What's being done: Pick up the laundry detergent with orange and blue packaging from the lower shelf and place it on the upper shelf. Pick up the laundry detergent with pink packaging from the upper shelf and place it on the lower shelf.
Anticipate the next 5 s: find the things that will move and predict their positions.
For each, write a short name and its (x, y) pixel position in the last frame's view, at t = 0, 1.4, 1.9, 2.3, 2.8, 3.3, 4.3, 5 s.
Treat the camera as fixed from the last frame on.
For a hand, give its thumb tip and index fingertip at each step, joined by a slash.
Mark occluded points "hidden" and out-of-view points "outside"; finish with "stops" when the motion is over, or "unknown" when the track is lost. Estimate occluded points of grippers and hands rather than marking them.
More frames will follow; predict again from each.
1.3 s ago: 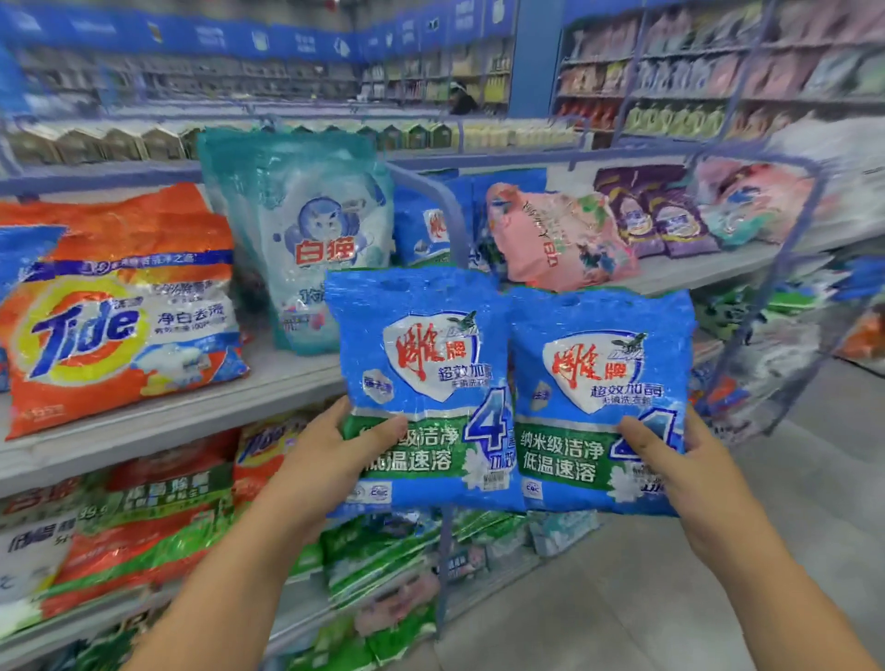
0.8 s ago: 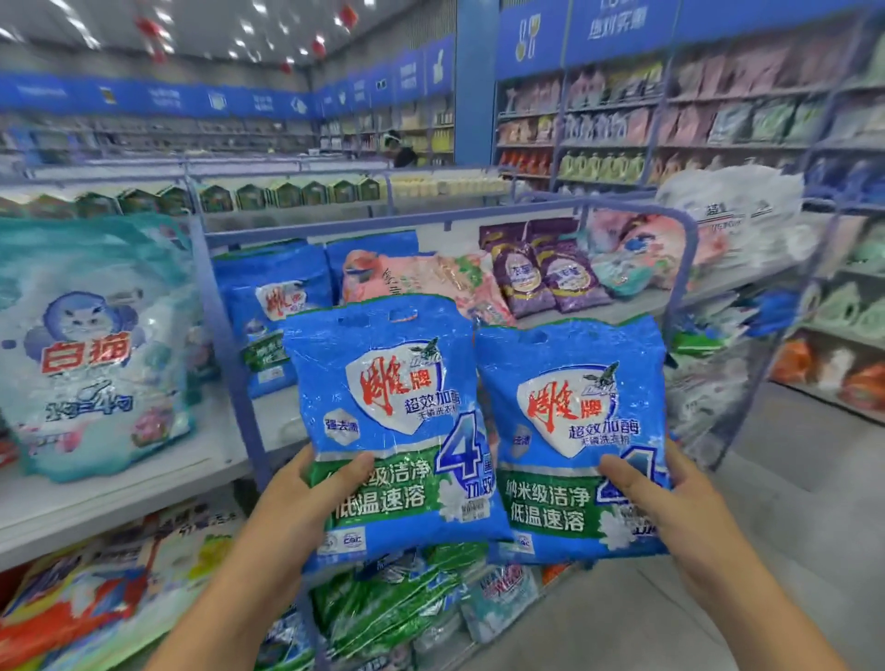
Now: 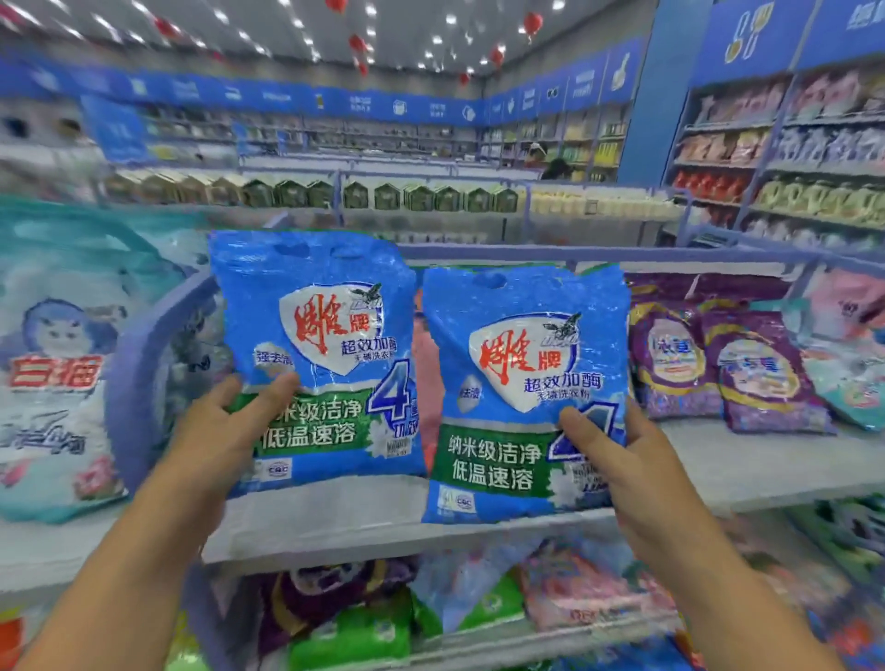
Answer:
blue Diao detergent bag: (325, 360) (297, 384) stops
blue Diao detergent bag: (526, 394) (440, 401) (429, 412) (422, 415) (421, 402) stops
pale pink spouted detergent pouch: (429, 380) (561, 389) (561, 391) (603, 357) (657, 325) (731, 326) outside outside
left hand: (297, 373)/(284, 384) (491, 393)/(450, 352) (476, 398)/(447, 382) (470, 395)/(439, 372) (606, 343)/(598, 340) (704, 281)/(679, 293) outside outside
right hand: (560, 417)/(557, 390) (511, 336)/(526, 302) (502, 331)/(504, 305) (590, 287)/(601, 298) (726, 248)/(722, 256) (786, 277)/(748, 268) outside outside

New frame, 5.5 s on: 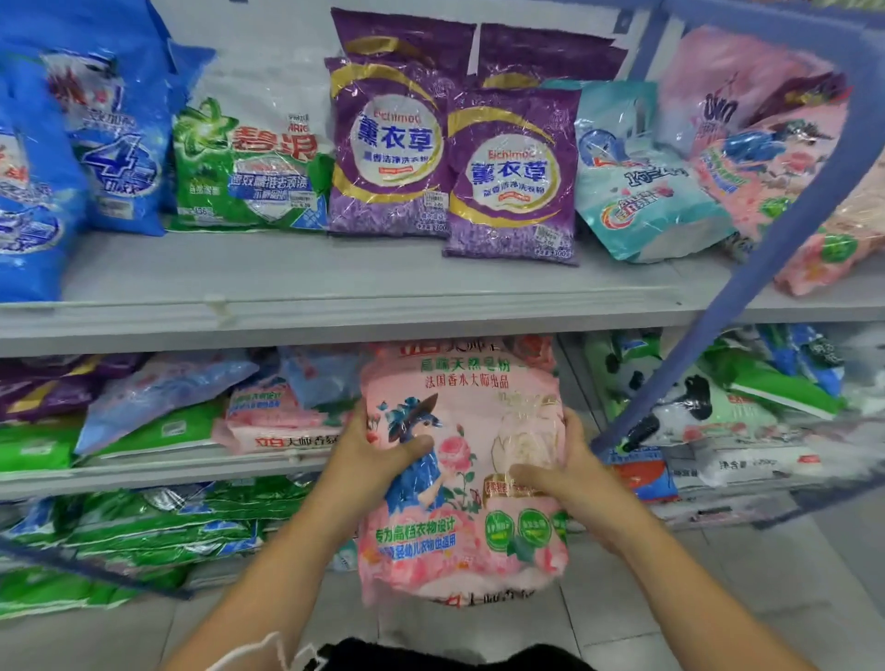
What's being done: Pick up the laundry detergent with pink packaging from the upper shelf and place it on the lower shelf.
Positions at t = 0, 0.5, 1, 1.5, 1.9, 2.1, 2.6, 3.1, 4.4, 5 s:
pale pink spouted detergent pouch: (463, 463) (462, 401) (460, 384) (470, 395) (483, 393) stops
pink and blue OMO bag: (159, 394) (159, 394) (159, 394) (159, 394) (159, 394) (159, 394) (159, 394) (169, 393) (130, 428) (143, 432)
pink and blue OMO bag: (321, 374) (321, 374) (321, 374) (321, 374) (321, 374) (321, 374) (321, 374) (323, 377) (292, 424) (294, 459)
left hand: (441, 440)/(399, 402) (432, 368)/(414, 378) (438, 379)/(410, 379) (442, 400)/(420, 373) (379, 445)/(360, 414) (308, 464)/(286, 426) (157, 466)/(133, 437) (134, 423)/(105, 398) (77, 462)/(102, 464) (107, 449)/(123, 449)
right hand: (507, 478)/(537, 410) (503, 375)/(508, 376) (513, 365)/(513, 370) (525, 398)/(534, 391) (453, 430)/(447, 392) (385, 450)/(380, 411) (324, 412)/(334, 418) (303, 376)/(313, 397) (295, 440)/(307, 436) (312, 461)/(334, 450)

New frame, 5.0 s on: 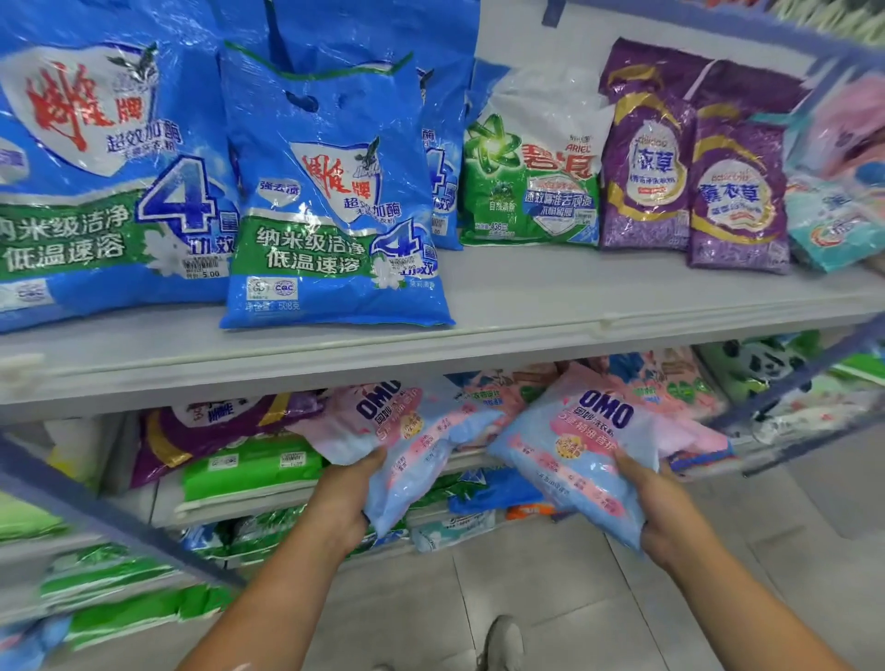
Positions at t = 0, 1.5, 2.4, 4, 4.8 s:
pink and blue OMO bag: (401, 436) outside outside outside outside
pink and blue OMO bag: (595, 450) outside outside outside outside
pink spouted detergent pouch: (788, 196) (788, 196) (788, 196) (788, 196) (751, 238)
left hand: (392, 455)/(398, 453) outside outside outside outside
right hand: (613, 450)/(606, 439) outside outside outside outside

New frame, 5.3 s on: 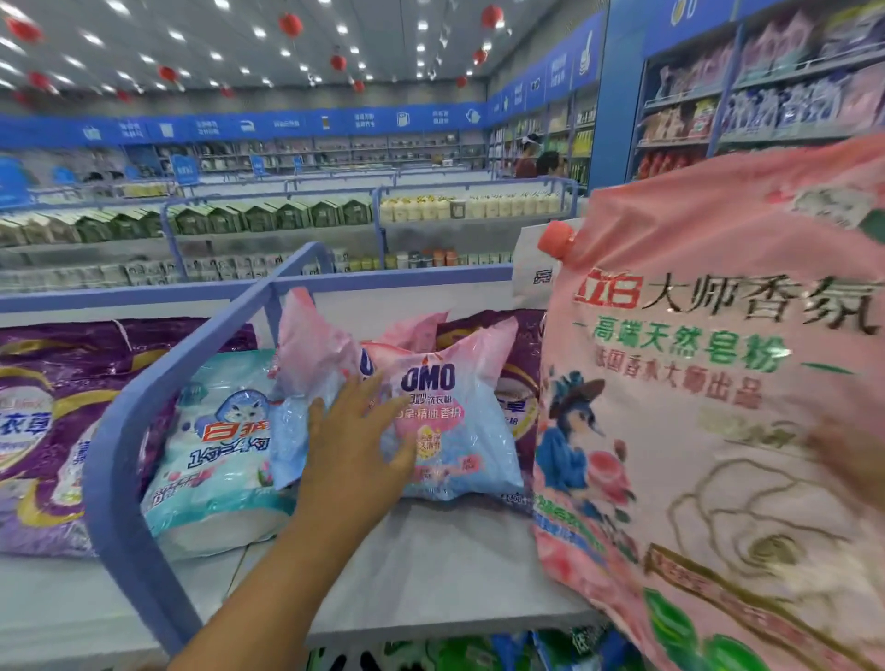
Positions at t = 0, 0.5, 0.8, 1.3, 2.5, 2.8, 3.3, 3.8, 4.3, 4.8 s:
pink and blue OMO bag: (443, 379) (471, 397) stops
pink spouted detergent pouch: (509, 473) (484, 522) (466, 554) outside outside outside outside outside outside outside

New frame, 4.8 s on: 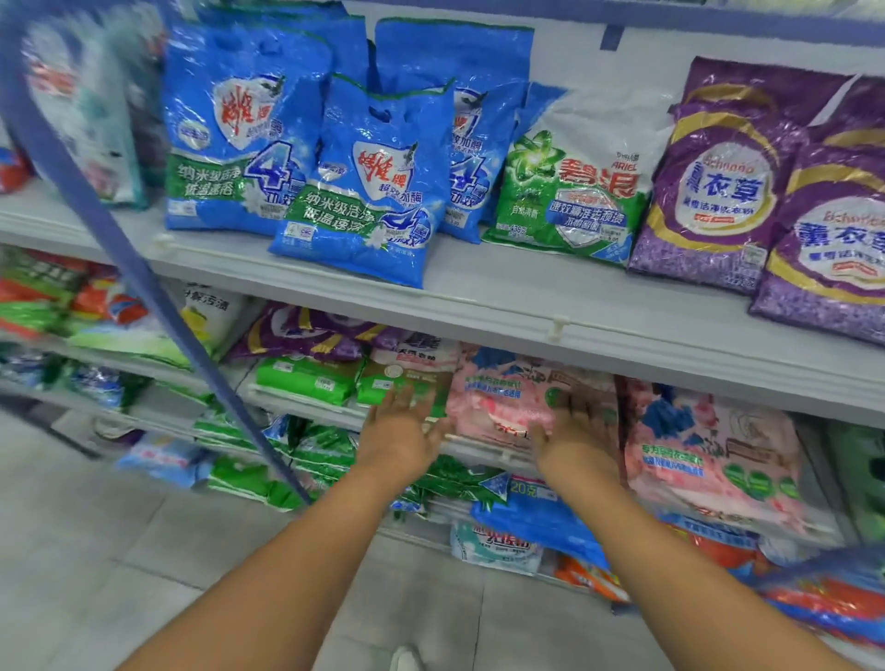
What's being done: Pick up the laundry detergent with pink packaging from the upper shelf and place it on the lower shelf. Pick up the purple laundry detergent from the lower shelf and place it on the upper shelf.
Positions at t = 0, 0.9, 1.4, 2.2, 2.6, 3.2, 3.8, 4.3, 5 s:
pink spouted detergent pouch: (532, 398) (549, 408) stops
purple lavender detergent bag: (288, 332) (288, 332) (286, 329) (268, 349) (270, 356) (298, 383) (420, 415) (654, 259) (676, 230)
purple lavender detergent bag: (346, 332) (346, 332) (353, 337) (325, 350) (305, 360) (314, 374) (587, 497) outside outside
left hand: (446, 416)/(430, 388) (304, 368)/(284, 365) (323, 331)/(318, 346) (283, 347)/(265, 358) (283, 365)/(276, 360) (284, 388)/(281, 376) (417, 452)/(411, 417) (691, 263)/(680, 237) (773, 274)/(743, 173)
right hand: (535, 420)/(556, 403) (362, 361)/(386, 333) (367, 346)/(386, 337) (342, 372)/(362, 363) (322, 376)/(347, 368) (354, 378)/(377, 361) (610, 524)/(615, 492) outside (824, 283)/(864, 221)

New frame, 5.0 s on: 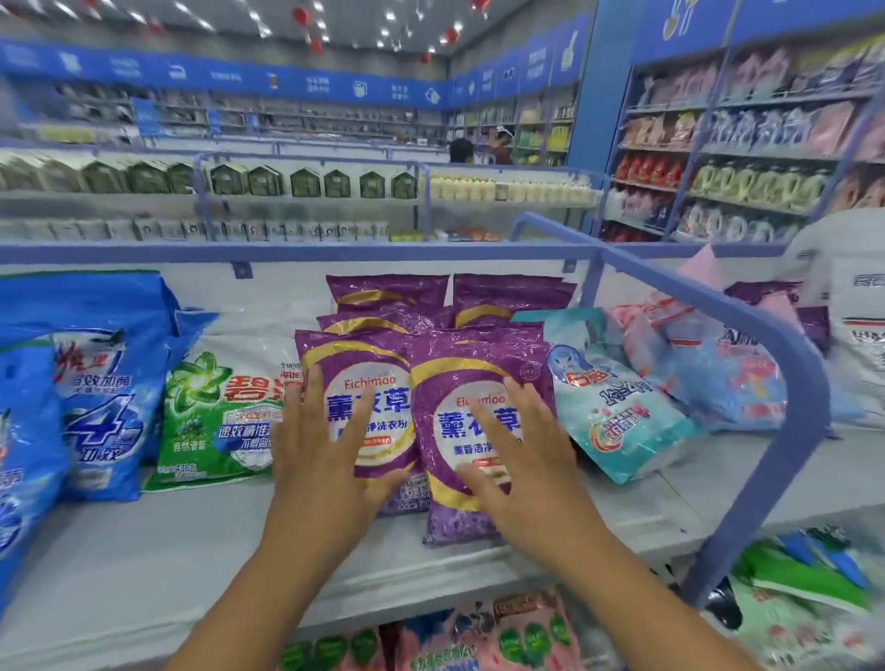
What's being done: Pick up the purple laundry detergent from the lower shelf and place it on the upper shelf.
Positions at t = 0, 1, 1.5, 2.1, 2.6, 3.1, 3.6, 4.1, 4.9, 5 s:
purple lavender detergent bag: (477, 429) (497, 412) (500, 412) (492, 429) (492, 429) (492, 429) (492, 429) (492, 429) hidden hidden
teal White Cat detergent pouch: (608, 398) (609, 380) (615, 375) (542, 349) (492, 400) (486, 420) (298, 611) hidden hidden hidden
left hand: (420, 465)/(367, 379) (555, 456)/(535, 401) (554, 449)/(538, 390) (565, 365)/(536, 351) (481, 383)/(463, 379) (457, 394)/(461, 384) (201, 575)/(264, 554) unknown
right hand: (459, 464)/(472, 398) (564, 417)/(585, 374) (608, 409)/(607, 385) (558, 412)/(552, 377) (532, 388)/(535, 402) (530, 430)/(532, 421) (345, 616)/(365, 568) unknown

